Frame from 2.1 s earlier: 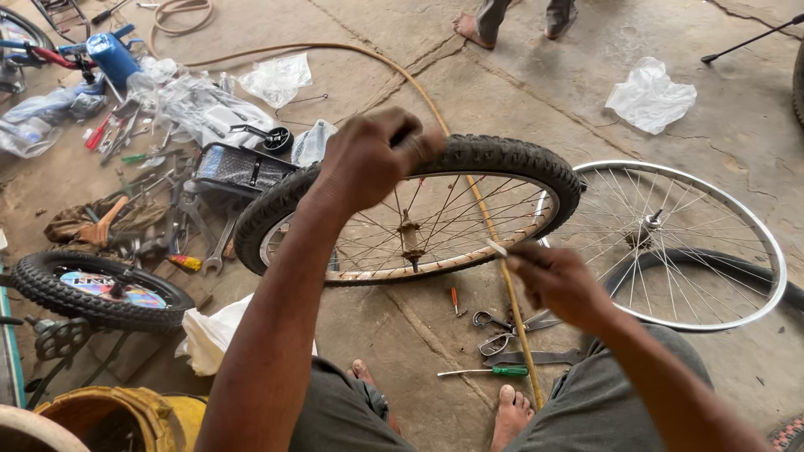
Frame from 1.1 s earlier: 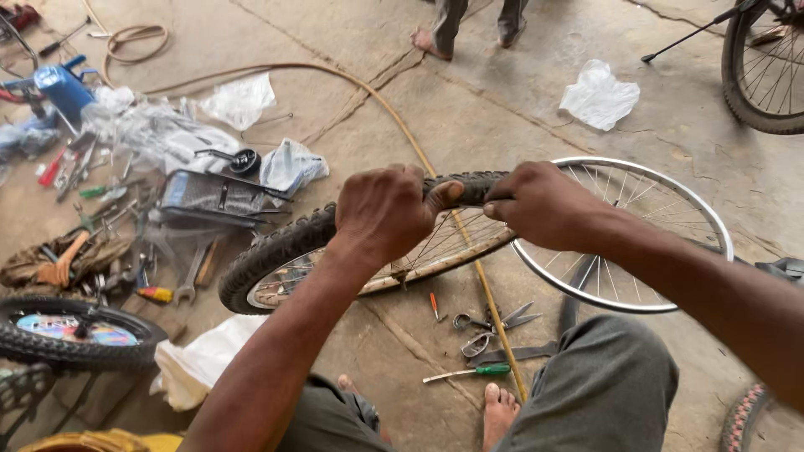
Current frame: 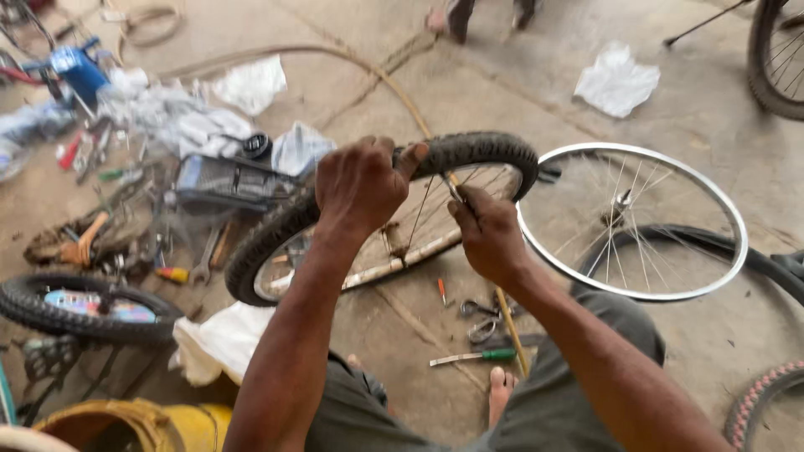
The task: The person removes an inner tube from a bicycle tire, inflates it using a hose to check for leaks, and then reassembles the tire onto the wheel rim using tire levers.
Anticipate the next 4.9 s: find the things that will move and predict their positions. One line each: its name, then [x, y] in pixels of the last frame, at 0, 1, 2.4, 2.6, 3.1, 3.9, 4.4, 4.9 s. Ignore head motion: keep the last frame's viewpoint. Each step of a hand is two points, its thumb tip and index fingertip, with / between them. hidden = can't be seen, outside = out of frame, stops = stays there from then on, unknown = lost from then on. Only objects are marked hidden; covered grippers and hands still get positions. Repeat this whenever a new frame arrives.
bicycle wheel with black knobby tire: [383, 218] [372, 197] [369, 198] [363, 197] [363, 188] [362, 193] [362, 194] [356, 198]
metal tire lever with yellow tip: [457, 195] [437, 170] [412, 180] [403, 182] [389, 173] [386, 168] [387, 167] [375, 175]
left hand: [424, 142]/[389, 162] [404, 120]/[369, 148] [381, 128]/[353, 134] [360, 128]/[344, 129] [400, 187]/[382, 174] [389, 168]/[380, 164] [388, 171]/[379, 167] [382, 176]/[381, 183]
right hand: [455, 203]/[458, 193] [434, 179]/[438, 188] [401, 182]/[405, 177] [385, 181]/[400, 165] [383, 178]/[386, 159] [397, 187]/[372, 184] [403, 195]/[377, 194] [382, 198]/[374, 195]

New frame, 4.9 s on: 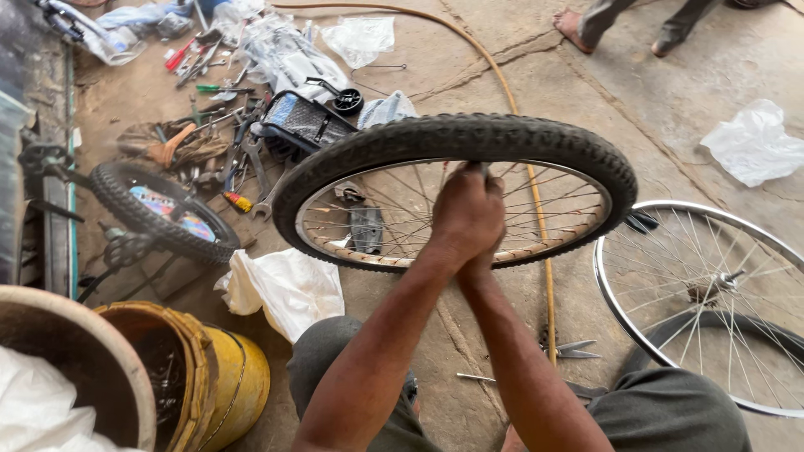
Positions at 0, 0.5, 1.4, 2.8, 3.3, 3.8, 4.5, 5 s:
bicycle wheel with black knobby tire: [455, 192] [441, 190] [446, 178] [451, 183] [457, 185] [452, 188] [453, 200] [455, 202]
metal tire lever with yellow tip: [484, 175] [438, 162] [443, 162] [472, 169] [495, 167] [474, 176] [461, 208] [462, 212]
green-handled screwdriver: [481, 379] [481, 379] [510, 376] [477, 315] [487, 313] [524, 283] [568, 284] [574, 273]
left hand: [497, 180]/[491, 185] [465, 157]/[460, 152] [475, 163]/[468, 146] [489, 172]/[488, 153] [499, 175]/[493, 159] [490, 178]/[483, 163] [484, 191]/[487, 178] [492, 194]/[492, 185]
right hand: [480, 200]/[470, 193] [417, 219]/[441, 185] [487, 353]/[488, 352] [485, 338]/[488, 316] [494, 329]/[498, 312] [529, 311]/[518, 296] [575, 309]/[558, 294] [580, 303]/[562, 290]

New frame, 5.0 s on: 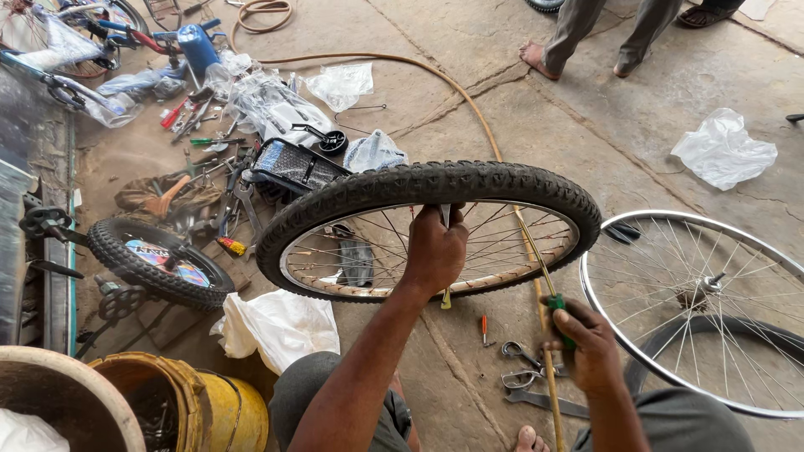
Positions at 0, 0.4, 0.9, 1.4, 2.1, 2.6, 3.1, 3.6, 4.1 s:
bicycle wheel with black knobby tire: [427, 231] [447, 255] [465, 271] [464, 269] [436, 233] [450, 245] [445, 226] [451, 231] [455, 252]
metal tire lever with yellow tip: [446, 239] [441, 268] [461, 308] [469, 316] hidden hidden [489, 342] [486, 337] [531, 307]
green-handled screwdriver: [550, 289] [633, 299] [690, 299] [687, 295] [590, 296] [466, 385] stops
left hand: [460, 221]/[460, 212] [463, 240]/[468, 237] [511, 287]/[507, 259] [512, 294]/[509, 257] [491, 227]/[477, 217] [412, 157]/[379, 161] [415, 148]/[391, 175] [439, 143]/[419, 167] [466, 183]/[424, 197]
right hand: [560, 317]/[544, 306] [669, 326]/[651, 304] [722, 327]/[706, 293] [709, 306]/[683, 285] [602, 325]/[591, 299] [473, 392]/[464, 384] [481, 343]/[490, 342] [480, 336]/[482, 335] [531, 317]/[518, 302]

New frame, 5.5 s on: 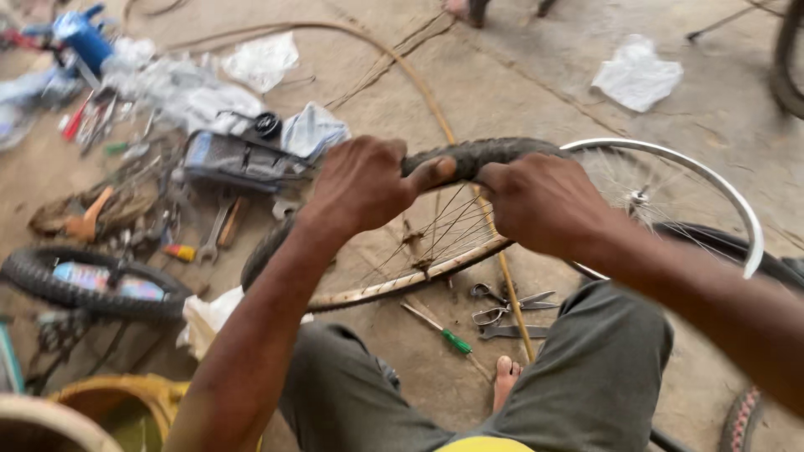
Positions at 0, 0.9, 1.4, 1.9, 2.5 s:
bicycle wheel with black knobby tire: [404, 226] [422, 230] [417, 221] [414, 221] [407, 217]
metal tire lever with yellow tip: hidden hidden [505, 174] [472, 183] [445, 191]
left hand: [452, 178]/[392, 195] [464, 162]/[428, 191] [469, 143]/[435, 176] [440, 147]/[405, 175] [408, 140]/[383, 157]
right hand: [497, 186]/[497, 197] [495, 196]/[505, 204] [503, 181]/[504, 178] [470, 200]/[474, 181] [423, 198]/[416, 193]

